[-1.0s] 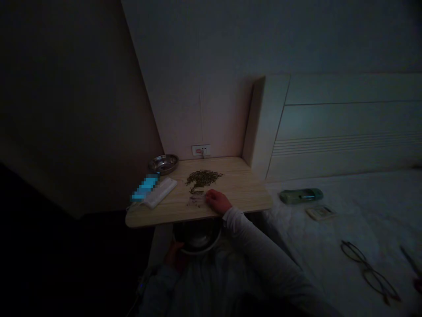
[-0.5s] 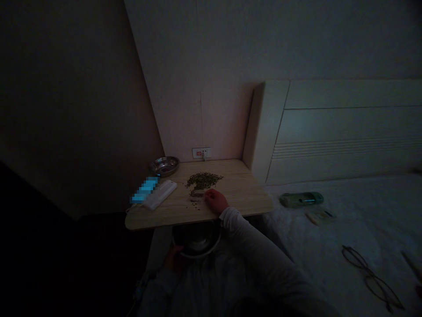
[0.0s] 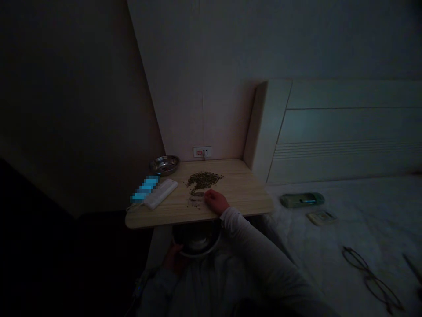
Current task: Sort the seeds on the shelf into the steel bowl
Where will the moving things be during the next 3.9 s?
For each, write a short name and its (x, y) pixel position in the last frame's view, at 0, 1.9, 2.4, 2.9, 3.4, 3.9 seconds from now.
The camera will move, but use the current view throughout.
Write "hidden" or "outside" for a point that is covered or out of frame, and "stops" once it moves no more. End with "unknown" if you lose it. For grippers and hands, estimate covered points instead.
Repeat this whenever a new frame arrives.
clear plastic ruler: (196, 201) (195, 207) (196, 210) (197, 211) (199, 202) (197, 205)

